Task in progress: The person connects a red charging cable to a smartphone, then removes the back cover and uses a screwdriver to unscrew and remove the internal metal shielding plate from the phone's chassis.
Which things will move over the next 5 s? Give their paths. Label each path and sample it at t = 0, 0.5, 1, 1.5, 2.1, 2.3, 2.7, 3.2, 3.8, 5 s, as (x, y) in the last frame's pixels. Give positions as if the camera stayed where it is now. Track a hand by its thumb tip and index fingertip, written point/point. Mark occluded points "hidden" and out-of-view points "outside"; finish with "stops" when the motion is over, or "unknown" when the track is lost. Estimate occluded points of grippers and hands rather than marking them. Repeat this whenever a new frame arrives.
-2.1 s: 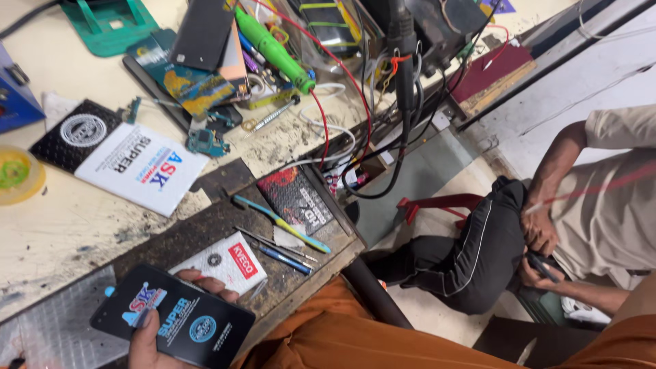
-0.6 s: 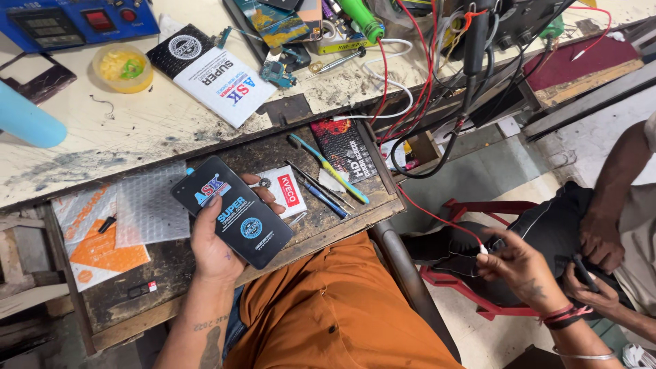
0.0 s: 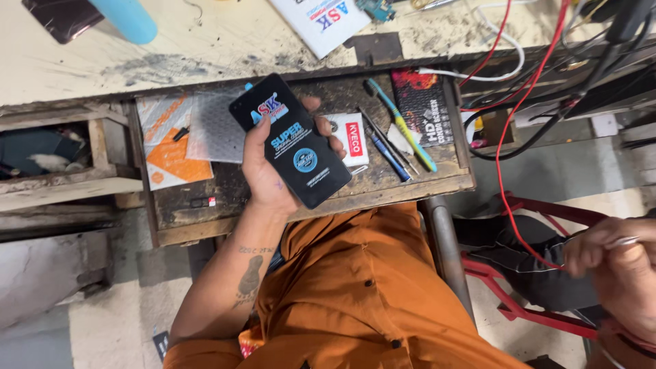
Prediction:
black smartphone with printed screen film: (290, 141) (286, 144) (287, 146) (287, 150) (298, 140) (295, 144) (299, 146) (302, 148) (326, 131) (324, 141)
red charging cable: (499, 169) (482, 114) (479, 119) (476, 119) (360, 226) (358, 228) (359, 229) (355, 227) (476, 105) (368, 213)
left hand: (261, 119)/(312, 106) (241, 125)/(291, 96) (241, 134)/(296, 107) (246, 150)/(308, 125) (235, 124)/(328, 111) (235, 128)/(328, 114) (237, 132)/(326, 118) (240, 133)/(330, 121) (324, 150)/(303, 106) (347, 158)/(301, 102)
right hand: (613, 246)/(587, 230) (364, 202)/(357, 206) (361, 205)/(358, 210) (355, 208)/(352, 214) (362, 170)/(351, 171) (363, 170)/(352, 171) (361, 178)/(355, 179) (346, 184)/(341, 178) (349, 165)/(359, 147) (340, 136)/(338, 130)

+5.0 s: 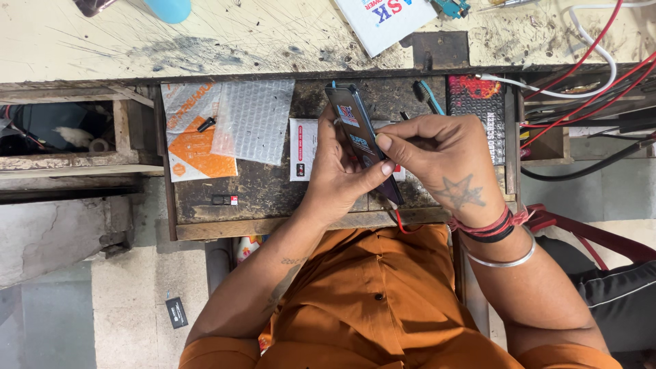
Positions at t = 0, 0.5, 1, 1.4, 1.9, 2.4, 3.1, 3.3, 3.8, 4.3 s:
black smartphone with printed screen film: (364, 144) (363, 143) (366, 143) (367, 141) (367, 140) (368, 138) (368, 137) (367, 136) (360, 130) (354, 126)
red charging cable: (402, 227) (403, 230) (404, 231) (406, 234) (408, 235) (409, 235) (410, 234) (410, 233) (410, 223) (582, 111)
left hand: (387, 164)/(343, 96) (390, 165)/(340, 93) (392, 162)/(347, 92) (395, 164)/(346, 91) (394, 162)/(348, 91) (396, 161)/(350, 89) (398, 160)/(350, 88) (396, 158)/(349, 88) (383, 149)/(341, 87) (375, 144)/(332, 87)
right hand: (383, 142)/(381, 133) (385, 145)/(382, 137) (388, 144)/(385, 135) (389, 145)/(388, 136) (389, 143)/(390, 135) (391, 143)/(388, 133) (392, 140)/(389, 132) (390, 138)/(387, 130) (416, 176)/(409, 167) (399, 184)/(388, 186)

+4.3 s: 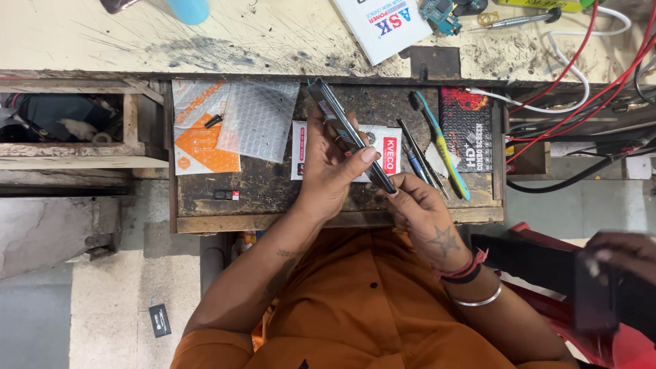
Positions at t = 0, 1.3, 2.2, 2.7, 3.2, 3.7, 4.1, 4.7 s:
black smartphone with printed screen film: (352, 135) (365, 151) (381, 160) (390, 160) (387, 167) stops
left hand: (372, 152)/(332, 98) (381, 170)/(350, 110) (397, 180)/(370, 118) (407, 188)/(374, 135) (405, 198)/(376, 149) (407, 200)/(378, 154) (409, 203)/(378, 150) (403, 198)/(376, 147)
right hand: (393, 191)/(383, 193) (388, 204)/(386, 162) (420, 193)/(404, 166) (412, 167)/(419, 146) (409, 164)/(417, 151) (408, 168)/(418, 153) (406, 163)/(414, 143) (405, 176)/(414, 143)

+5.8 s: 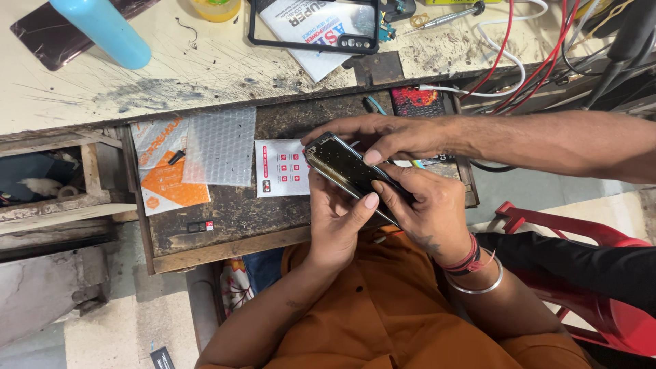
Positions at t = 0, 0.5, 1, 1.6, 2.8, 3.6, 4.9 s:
black smartphone with printed screen film: (356, 176) (356, 175) (359, 173) (360, 172) (368, 168) (357, 167) (321, 171)
left hand: (372, 197)/(333, 142) (373, 195)/(336, 141) (376, 197)/(338, 144) (378, 195)/(338, 143) (387, 190)/(346, 138) (373, 180)/(332, 135) (334, 176)/(291, 138)
right hand: (376, 184)/(379, 164) (376, 185)/(380, 165) (379, 181)/(382, 161) (381, 181)/(385, 162) (387, 180)/(394, 161) (379, 187)/(375, 161) (351, 221)/(347, 177)

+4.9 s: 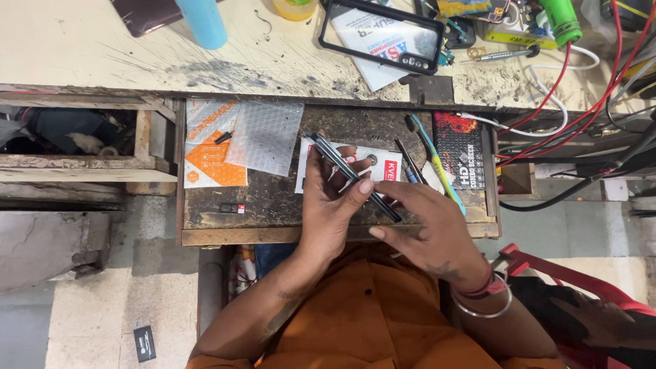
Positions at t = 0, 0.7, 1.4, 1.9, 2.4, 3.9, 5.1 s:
black smartphone with printed screen film: (354, 177) (376, 171) (388, 179) (388, 183) (378, 191) (374, 200) (396, 177)
left hand: (367, 184)/(329, 141) (342, 159)/(347, 155) (382, 186)/(364, 157) (374, 181)/(361, 152) (370, 194)/(364, 136) (370, 223)/(364, 135) (378, 212)/(389, 148)
right hand: (377, 230)/(381, 187) (408, 185)/(395, 172) (418, 186)/(395, 188) (416, 190)/(390, 190) (405, 198)/(375, 187) (405, 208)/(380, 194) (465, 150)/(407, 178)

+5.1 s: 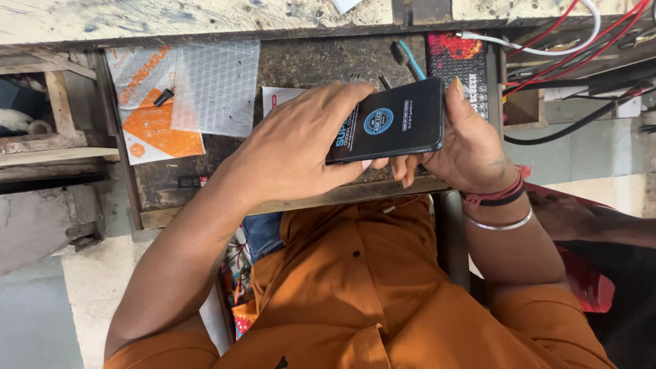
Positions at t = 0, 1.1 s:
black smartphone with printed screen film: (379, 123) (378, 139)
right hand: (462, 82)/(392, 122) (403, 155)/(386, 144)

